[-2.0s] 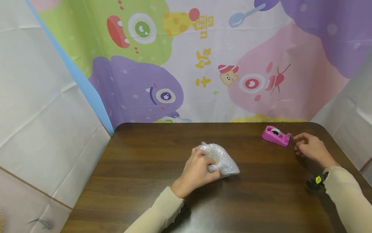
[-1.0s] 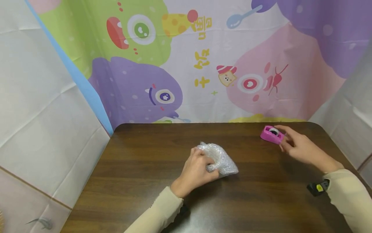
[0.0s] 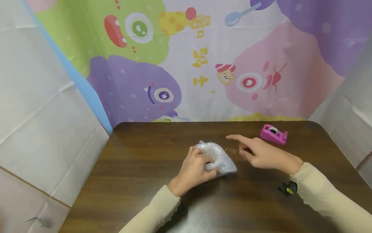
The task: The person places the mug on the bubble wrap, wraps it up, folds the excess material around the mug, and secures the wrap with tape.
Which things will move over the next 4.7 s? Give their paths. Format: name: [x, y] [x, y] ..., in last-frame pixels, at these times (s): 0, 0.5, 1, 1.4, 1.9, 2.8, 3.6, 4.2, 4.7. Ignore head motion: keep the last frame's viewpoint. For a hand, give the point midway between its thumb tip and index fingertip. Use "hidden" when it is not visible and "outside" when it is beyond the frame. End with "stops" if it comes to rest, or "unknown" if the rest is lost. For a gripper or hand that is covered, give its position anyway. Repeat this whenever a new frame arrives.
strip of clear tape: [230, 148] [214, 156] [210, 158] [211, 158] hidden hidden hidden hidden hidden
right hand: [229, 144] [212, 152] [208, 155] [206, 155] [204, 155] [206, 155] [211, 161] stops

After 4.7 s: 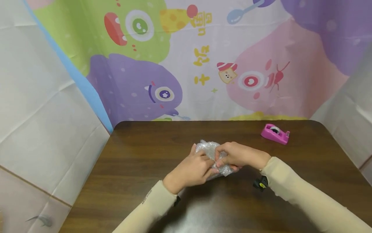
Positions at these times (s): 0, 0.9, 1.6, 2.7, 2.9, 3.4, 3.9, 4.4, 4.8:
left hand: [210, 166] [210, 165] [210, 165] [203, 153] [199, 153] [198, 153] [197, 151] [211, 160] [222, 169]
right hand: [214, 162] [211, 163] [214, 162] [218, 148] [220, 148] [219, 153] [219, 158] [213, 148] [203, 142]

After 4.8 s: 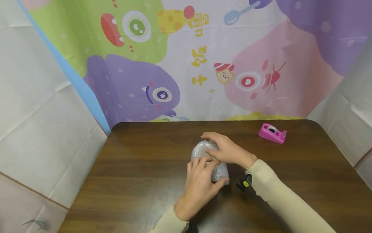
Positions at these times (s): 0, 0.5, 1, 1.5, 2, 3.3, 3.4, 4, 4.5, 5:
bubble-wrapped mug: [209, 161] [209, 163] [212, 165] [213, 165] [212, 165] [208, 169] [208, 169] [204, 165] [194, 158] [187, 155]
left hand: [220, 169] [216, 171] [204, 173] [203, 172] [202, 175] [194, 161] [194, 160] [190, 157] [181, 152] [174, 149]
right hand: [201, 142] [203, 144] [212, 149] [213, 147] [211, 146] [213, 169] [213, 168] [209, 165] [200, 159] [192, 154]

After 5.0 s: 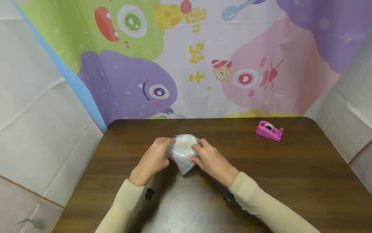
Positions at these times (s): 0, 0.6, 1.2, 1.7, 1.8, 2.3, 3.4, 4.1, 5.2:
bubble-wrapped mug: [184, 153] [184, 153] [180, 148] [176, 143] [176, 142] [175, 142] [169, 137] [169, 136] [162, 131]
left hand: [171, 147] [176, 150] [173, 146] [169, 140] [169, 140] [169, 139] [164, 136] [171, 139] [162, 134]
right hand: [189, 152] [189, 153] [185, 146] [181, 141] [180, 141] [177, 141] [172, 137] [178, 135] [170, 131]

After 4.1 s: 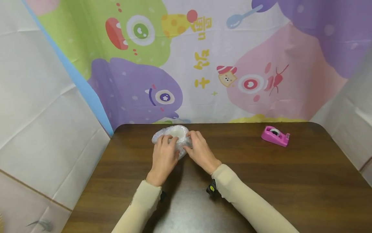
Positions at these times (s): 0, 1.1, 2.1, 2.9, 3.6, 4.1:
bubble-wrapped mug: [174, 140] [167, 135] [163, 130] [161, 127] [161, 126] hidden
left hand: [176, 143] [168, 138] [163, 133] [161, 129] [160, 129] unknown
right hand: [183, 140] [176, 136] [171, 131] [169, 127] [167, 128] unknown

